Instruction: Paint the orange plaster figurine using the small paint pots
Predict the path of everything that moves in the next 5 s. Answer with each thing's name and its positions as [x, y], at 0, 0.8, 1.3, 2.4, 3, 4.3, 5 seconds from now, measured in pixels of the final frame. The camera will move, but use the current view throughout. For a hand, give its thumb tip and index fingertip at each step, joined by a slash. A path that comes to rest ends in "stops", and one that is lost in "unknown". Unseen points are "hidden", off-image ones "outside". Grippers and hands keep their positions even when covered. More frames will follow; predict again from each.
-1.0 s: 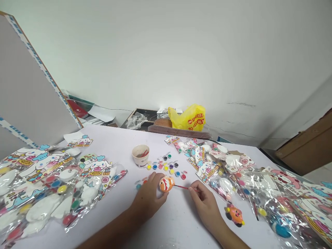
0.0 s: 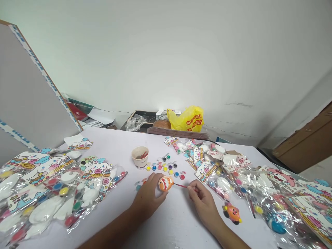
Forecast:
right hand: [189, 185]/[191, 194] [190, 184]/[192, 194] [189, 185]/[191, 194] [189, 186]/[192, 196] [190, 185]/[193, 196] [188, 191]/[190, 201] [185, 192]/[190, 202]

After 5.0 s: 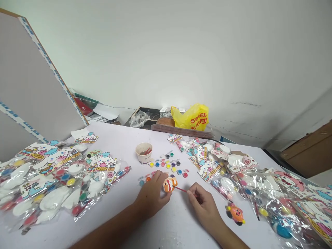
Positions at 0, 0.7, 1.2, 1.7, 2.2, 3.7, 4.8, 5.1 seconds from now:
thin red paintbrush: [184, 190] [186, 191] [187, 191] [188, 191] [187, 190] [188, 188] [190, 186] [191, 187]
right hand: [188, 190]/[193, 200] [189, 189]/[195, 200] [190, 190]/[196, 201] [191, 189]/[197, 200] [190, 190]/[194, 200] [192, 187]/[196, 198] [194, 185]/[198, 196] [194, 186]/[199, 197]

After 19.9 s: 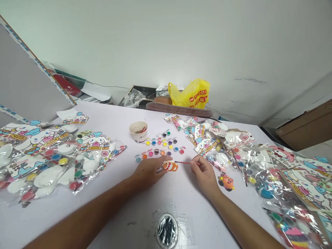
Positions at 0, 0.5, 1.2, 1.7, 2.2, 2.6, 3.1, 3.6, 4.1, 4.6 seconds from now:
orange and white plaster figurine: [170, 166] [171, 167] [171, 171] [170, 175] [165, 174] stops
thin red paintbrush: [187, 163] [184, 162] [185, 163] [186, 163] [178, 176] [177, 176] [177, 177] [177, 178] [179, 174] [181, 170]
left hand: [166, 170]/[170, 161] [166, 174]/[169, 161] [166, 177]/[171, 166] [164, 181]/[171, 170] [160, 183]/[160, 173] [162, 183]/[160, 174] [161, 183]/[160, 173] [162, 182]/[160, 174] [161, 182]/[161, 173] [161, 182]/[162, 172]
right hand: [189, 161]/[193, 168] [188, 161]/[190, 168] [188, 161]/[191, 169] [190, 161]/[192, 169] [181, 174]/[185, 180] [181, 174]/[188, 180] [181, 174]/[187, 180] [180, 174]/[187, 180] [182, 171]/[187, 178] [184, 167]/[189, 175]

